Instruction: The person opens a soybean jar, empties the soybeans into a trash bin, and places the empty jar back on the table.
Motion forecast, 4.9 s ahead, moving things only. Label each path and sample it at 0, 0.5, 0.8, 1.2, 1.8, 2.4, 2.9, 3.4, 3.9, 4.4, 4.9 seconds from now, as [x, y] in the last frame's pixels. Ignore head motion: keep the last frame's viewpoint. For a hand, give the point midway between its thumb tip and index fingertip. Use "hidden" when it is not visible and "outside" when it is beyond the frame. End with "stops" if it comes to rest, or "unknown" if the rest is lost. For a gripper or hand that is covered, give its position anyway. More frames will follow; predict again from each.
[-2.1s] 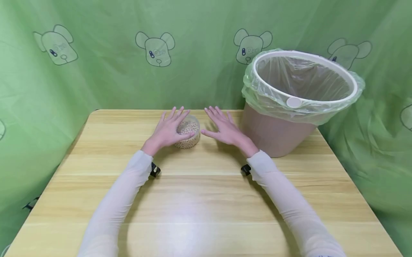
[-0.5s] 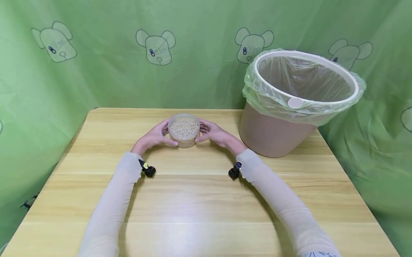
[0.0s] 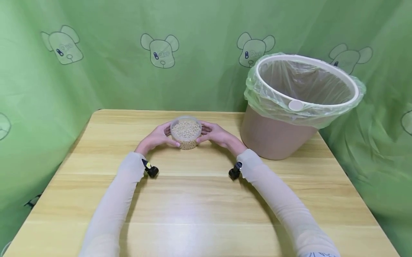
clear round plastic jar: [186, 133] [191, 128] [196, 118] [198, 107] [196, 105] [196, 106] [199, 110] [199, 120] [200, 113] [199, 114] [198, 123]
translucent round lid: [186, 128] [191, 123] [196, 113] [198, 101] [196, 99] [197, 102] [200, 106] [201, 112] [201, 107] [201, 110] [201, 114]
soybeans: [186, 133] [191, 128] [196, 119] [198, 108] [195, 105] [195, 106] [199, 109] [199, 120] [200, 112] [199, 113] [198, 123]
left hand: [189, 132] [194, 127] [198, 118] [199, 107] [202, 106] [203, 108] [207, 110] [206, 118] [207, 112] [207, 113] [206, 121]
right hand: [207, 131] [213, 125] [219, 115] [221, 105] [218, 104] [215, 103] [213, 105] [213, 112] [214, 106] [211, 108] [210, 115]

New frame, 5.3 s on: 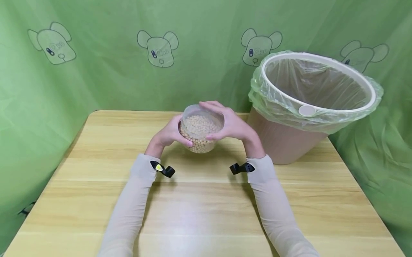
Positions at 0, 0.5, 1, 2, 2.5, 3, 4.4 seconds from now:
clear round plastic jar: [199, 131] [197, 129] [188, 118] [173, 105] [176, 106] stops
translucent round lid: [203, 121] [209, 113] [209, 108] [214, 124] [212, 135] [213, 138] [215, 141]
soybeans: [198, 132] [196, 129] [187, 119] [173, 107] [176, 107] stops
left hand: [206, 130] [205, 124] [196, 115] [180, 104] [183, 105] stops
right hand: [214, 121] [220, 113] [220, 108] [227, 122] [225, 134] [224, 139] [283, 89]

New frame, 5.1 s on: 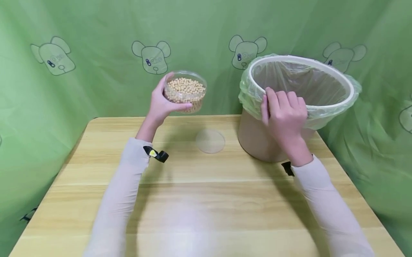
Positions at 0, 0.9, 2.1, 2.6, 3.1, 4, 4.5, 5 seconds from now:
clear round plastic jar: [185, 92] [230, 56] hidden [247, 50] [247, 50] [251, 49] [253, 50] [254, 49]
soybeans: [185, 93] [229, 60] hidden [250, 60] [252, 60] stops
left hand: [192, 90] [239, 55] unknown

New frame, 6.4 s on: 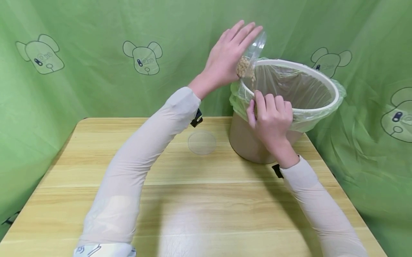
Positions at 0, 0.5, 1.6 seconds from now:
clear round plastic jar: [249, 54] [254, 56] [265, 58]
left hand: [261, 53] [261, 52] [271, 44]

